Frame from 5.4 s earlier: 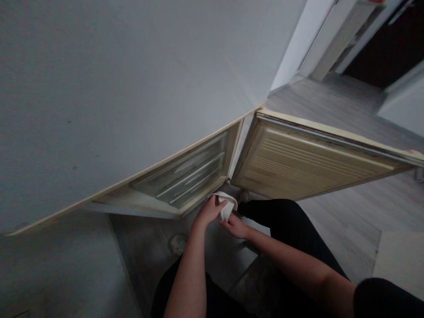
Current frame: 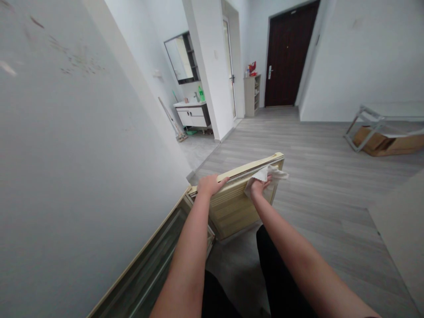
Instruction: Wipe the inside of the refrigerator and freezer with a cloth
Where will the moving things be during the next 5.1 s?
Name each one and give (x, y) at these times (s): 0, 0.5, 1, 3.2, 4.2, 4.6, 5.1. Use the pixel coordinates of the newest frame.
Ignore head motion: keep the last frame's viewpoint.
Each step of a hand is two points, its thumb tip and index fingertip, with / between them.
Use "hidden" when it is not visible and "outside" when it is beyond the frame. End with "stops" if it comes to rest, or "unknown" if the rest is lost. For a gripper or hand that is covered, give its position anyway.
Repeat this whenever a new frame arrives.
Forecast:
white cleaning cloth: (265, 177) (231, 205) (271, 183) (248, 194) (274, 175) (238, 192) (258, 189)
right hand: (258, 177)/(266, 173) (207, 206)/(227, 200) (269, 175)/(279, 176) (248, 192)/(252, 182) (271, 172)/(277, 170) (224, 187)/(240, 186) (260, 179)/(267, 181)

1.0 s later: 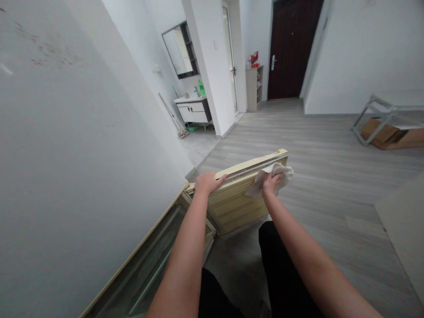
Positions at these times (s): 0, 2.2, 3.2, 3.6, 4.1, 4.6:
white cleaning cloth: (272, 178) (247, 190) (275, 171) (237, 188) (258, 185) (265, 187)
right hand: (269, 170)/(280, 172) (247, 189)/(252, 178) (272, 168)/(278, 165) (223, 183)/(239, 182) (260, 175)/(268, 177) (256, 181)/(264, 184)

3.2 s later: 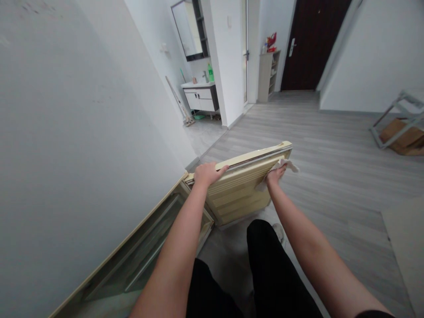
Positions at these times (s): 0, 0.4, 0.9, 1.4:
white cleaning cloth: (280, 169) (238, 183) (260, 182) (268, 185)
right hand: (277, 165)/(284, 163) (224, 176)/(241, 177) (264, 172)/(271, 174) (259, 178)/(267, 181)

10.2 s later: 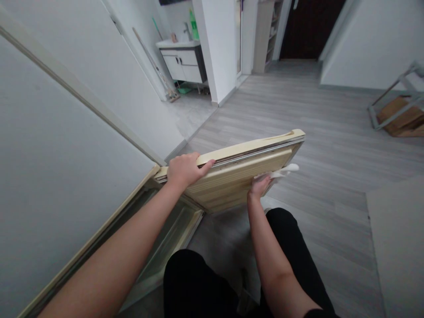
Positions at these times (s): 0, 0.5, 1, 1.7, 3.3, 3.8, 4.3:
white cleaning cloth: (280, 172) (219, 195) (302, 139) (312, 173) outside outside outside
cream and white freezer door: (233, 178) (233, 183) (232, 192) (241, 206) outside outside outside
left hand: (212, 161)/(197, 164) (213, 162)/(198, 164) (213, 163)/(198, 164) (206, 304)/outside unknown
right hand: (266, 178)/(269, 175) (190, 204)/(190, 199) (274, 149)/(280, 141) (305, 166)/(303, 169) outside/(263, 306) outside (257, 292)/(252, 315)

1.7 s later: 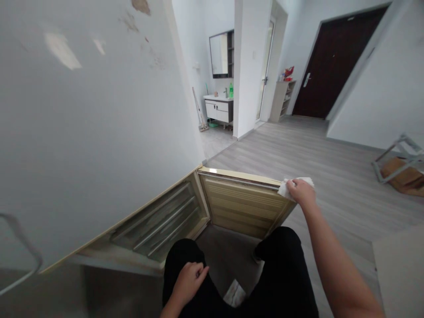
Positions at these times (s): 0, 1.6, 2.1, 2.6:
white cleaning cloth: (293, 186) (271, 267) outside (261, 293)
cream and white freezer door: (244, 204) (234, 249) (197, 248) (165, 248)
right hand: (288, 180)/(289, 184) (247, 244)/(249, 251) (209, 309)/(209, 312) (246, 265)/(240, 281)

